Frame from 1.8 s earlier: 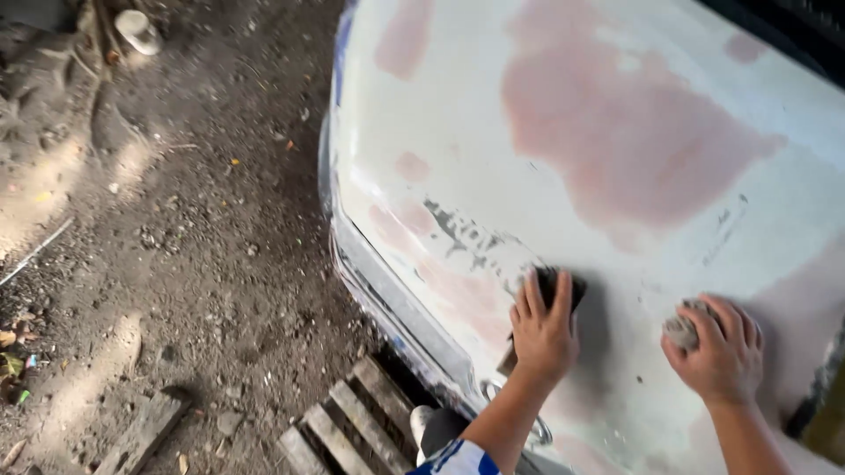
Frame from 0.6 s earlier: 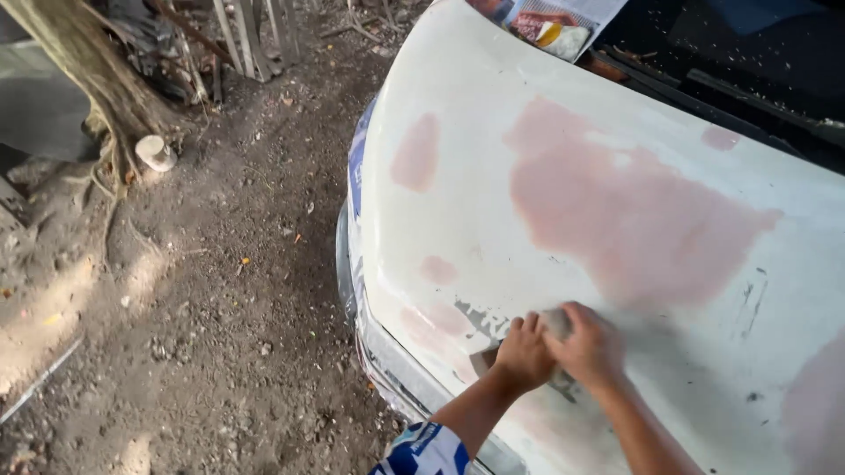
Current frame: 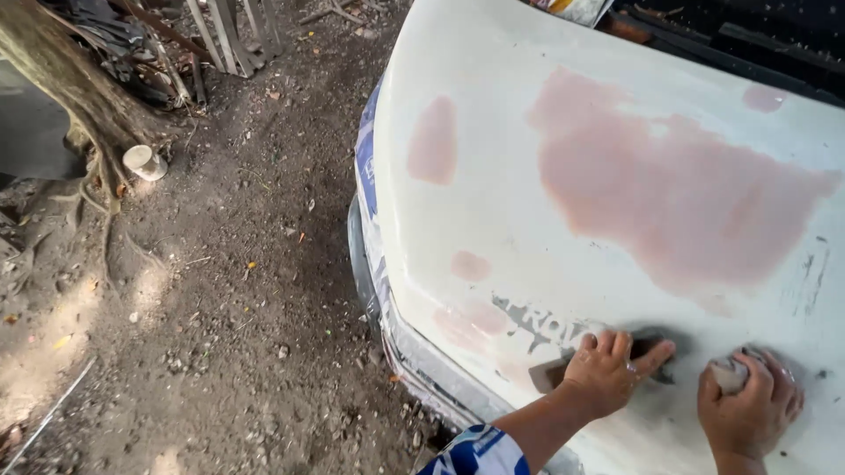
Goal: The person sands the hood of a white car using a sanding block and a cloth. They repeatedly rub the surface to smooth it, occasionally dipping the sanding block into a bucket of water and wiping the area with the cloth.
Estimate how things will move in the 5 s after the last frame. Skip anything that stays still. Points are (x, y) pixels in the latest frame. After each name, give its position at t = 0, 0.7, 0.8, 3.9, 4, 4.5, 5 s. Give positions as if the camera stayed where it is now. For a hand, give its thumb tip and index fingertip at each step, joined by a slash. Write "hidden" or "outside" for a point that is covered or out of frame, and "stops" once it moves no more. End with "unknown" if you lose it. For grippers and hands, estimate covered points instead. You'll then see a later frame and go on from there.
dark sanding block with sandpaper: (588, 363) (427, 277) (474, 309) (663, 444) (706, 428) outside (543, 364)
crumpled gray-beige cloth: (734, 376) (734, 393) (734, 393) outside outside (813, 436) (778, 291)
left hand: (618, 363)/(623, 320) (465, 300)/(462, 262) (495, 316)/(499, 280) outside (711, 445)/(737, 435) (792, 436)/(745, 345) (529, 334)/(487, 314)
right hand: (723, 379)/(740, 376) (718, 388)/(734, 387) (719, 385)/(734, 383) outside outside (830, 380)/(781, 359) (715, 304)/(767, 248)

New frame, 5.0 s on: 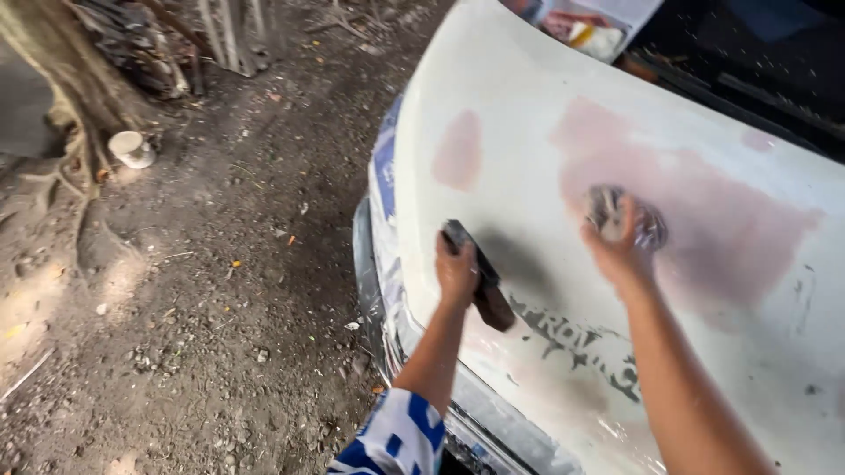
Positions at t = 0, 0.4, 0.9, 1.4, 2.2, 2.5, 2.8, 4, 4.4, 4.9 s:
dark sanding block with sandpaper: (475, 270) (511, 269) (501, 275) (471, 240) (479, 273) (473, 283) (443, 231) (474, 272) stops
crumpled gray-beige cloth: (621, 218) (564, 207) stops
left hand: (469, 244)/(443, 231) (453, 258)/(480, 254) (474, 298)/(445, 275) (474, 317)/(444, 291) (472, 321)/(437, 301) (465, 322)/(435, 301) (466, 325)/(436, 304) (459, 322)/(433, 297) stops
right hand: (586, 226)/(624, 198) (492, 272)/(500, 235) (485, 284)/(472, 256) (457, 253)/(445, 221) (471, 287)/(451, 258) (462, 296)/(446, 263) (436, 250)/(424, 220) (469, 287)/(447, 258) (478, 301)/(450, 277) (476, 296)/(461, 259)

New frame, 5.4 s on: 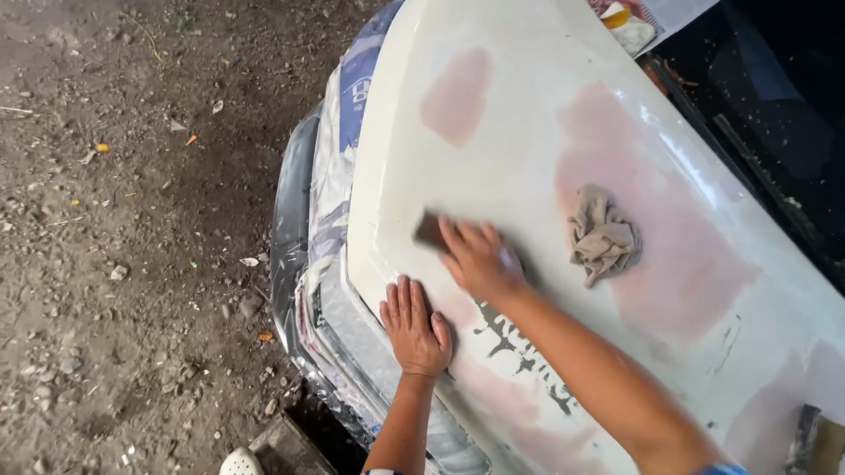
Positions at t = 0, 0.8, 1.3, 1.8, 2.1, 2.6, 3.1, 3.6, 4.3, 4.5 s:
dark sanding block with sandpaper: (458, 247) (486, 296) (492, 279) (476, 257) (467, 281) (435, 283) (420, 249) (405, 248) (414, 244) (384, 219)
left hand: (437, 315)/(412, 282) (445, 319)/(420, 285) (445, 311)/(419, 278) (444, 319)/(417, 285) (431, 307)/(412, 280) (462, 290)/(456, 248) (423, 249)/(425, 206) (411, 254)/(416, 211) (408, 240)/(409, 193) (399, 227)/(401, 184)
right hand: (444, 261)/(445, 219) (475, 317)/(470, 277) (478, 297)/(481, 254) (460, 268)/(471, 228) (451, 298)/(457, 255) (507, 303)/(521, 272) stops

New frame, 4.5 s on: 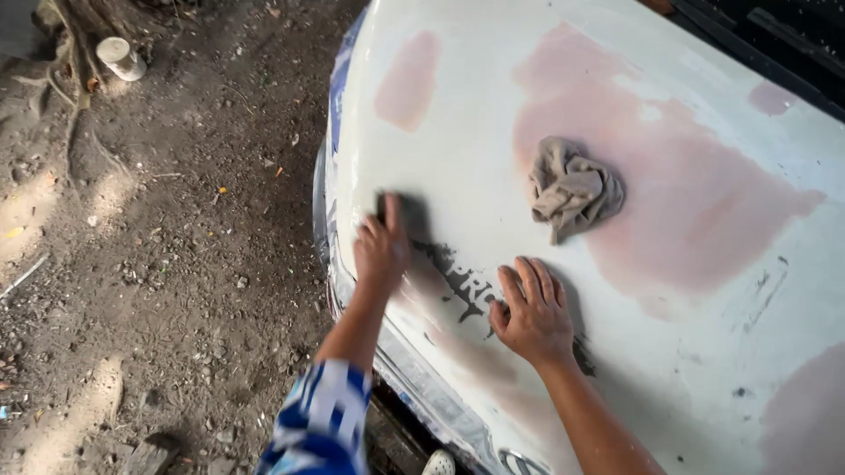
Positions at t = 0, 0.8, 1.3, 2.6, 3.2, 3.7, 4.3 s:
dark sanding block with sandpaper: (384, 231) (376, 207) (417, 222) (439, 318) (415, 253) (381, 233) (425, 285)
left hand: (401, 237)/(395, 197) (404, 210)/(386, 173) (429, 224)/(420, 179) (417, 321)/(437, 264) (430, 252)/(434, 211) (420, 262)/(421, 213) (427, 308)/(468, 279)
right hand: (498, 298)/(505, 266) (497, 303)/(500, 270) (497, 297)/(502, 265) (500, 302)/(508, 269) (522, 305)/(525, 281) (541, 308)/(545, 287) (522, 281)/(530, 273)

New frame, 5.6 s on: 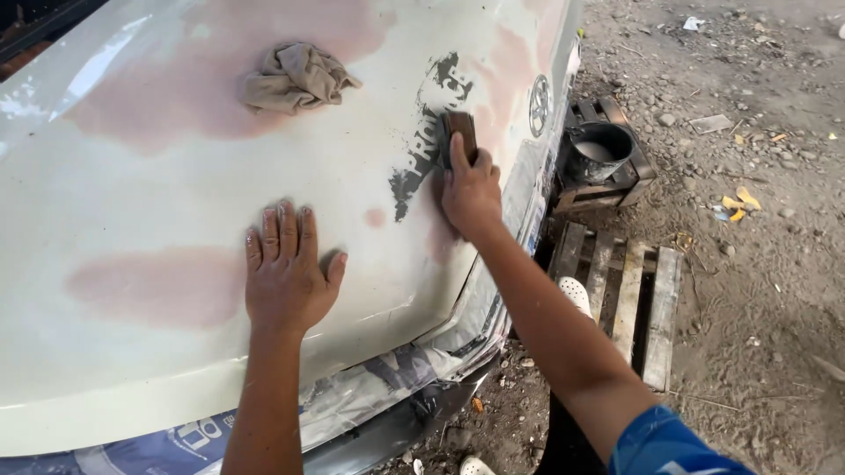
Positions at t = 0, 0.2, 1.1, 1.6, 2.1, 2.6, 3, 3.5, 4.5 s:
dark sanding block with sandpaper: (461, 156) (406, 248) (413, 260) (447, 244) (457, 237) (448, 250) (453, 235) (458, 231) (412, 365)
left hand: (341, 255)/(307, 209) (338, 251)/(306, 205) (347, 241)/(318, 190) (353, 240)/(320, 186) (356, 239)/(321, 184) (358, 234)/(322, 180) (360, 232)/(325, 178) (365, 230)/(327, 175) (370, 223)/(329, 165)
right hand: (443, 191)/(444, 147) (409, 283)/(386, 244) (409, 290)/(412, 248) (440, 241)/(461, 217) (451, 222)/(484, 194) (445, 238)/(468, 215) (444, 233)/(471, 198) (452, 220)/(482, 187) (401, 386)/(416, 331)

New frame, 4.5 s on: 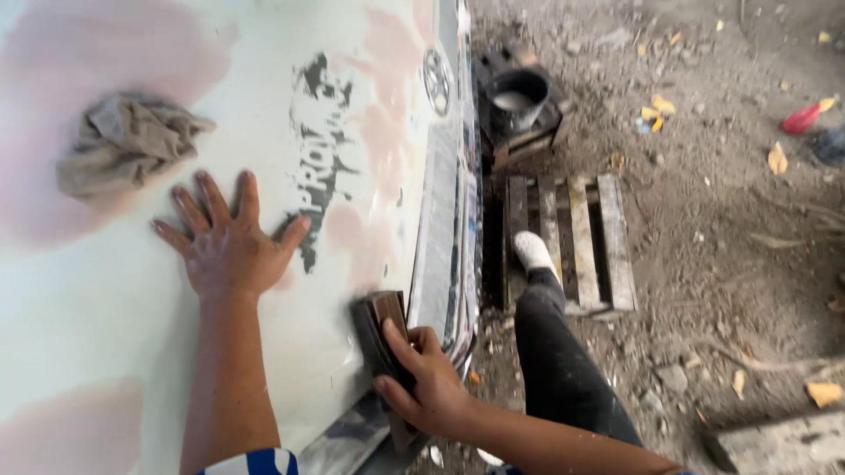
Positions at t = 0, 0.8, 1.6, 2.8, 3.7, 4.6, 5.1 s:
dark sanding block with sandpaper: (389, 359) (399, 282) (425, 192) (428, 208) (410, 191) (406, 180) (414, 156)
left hand: (307, 223)/(244, 171) (313, 216)/(249, 161) (321, 211)/(258, 156) (326, 209)/(262, 157) (329, 201)/(260, 151) (294, 165)/(269, 149) (297, 169)/(269, 150)
right hand: (384, 383)/(385, 324) (391, 291)/(404, 242) (417, 185)/(436, 147) (424, 202)/(434, 182) (417, 209)/(416, 168) (396, 173)/(425, 173) (399, 148)/(416, 117)

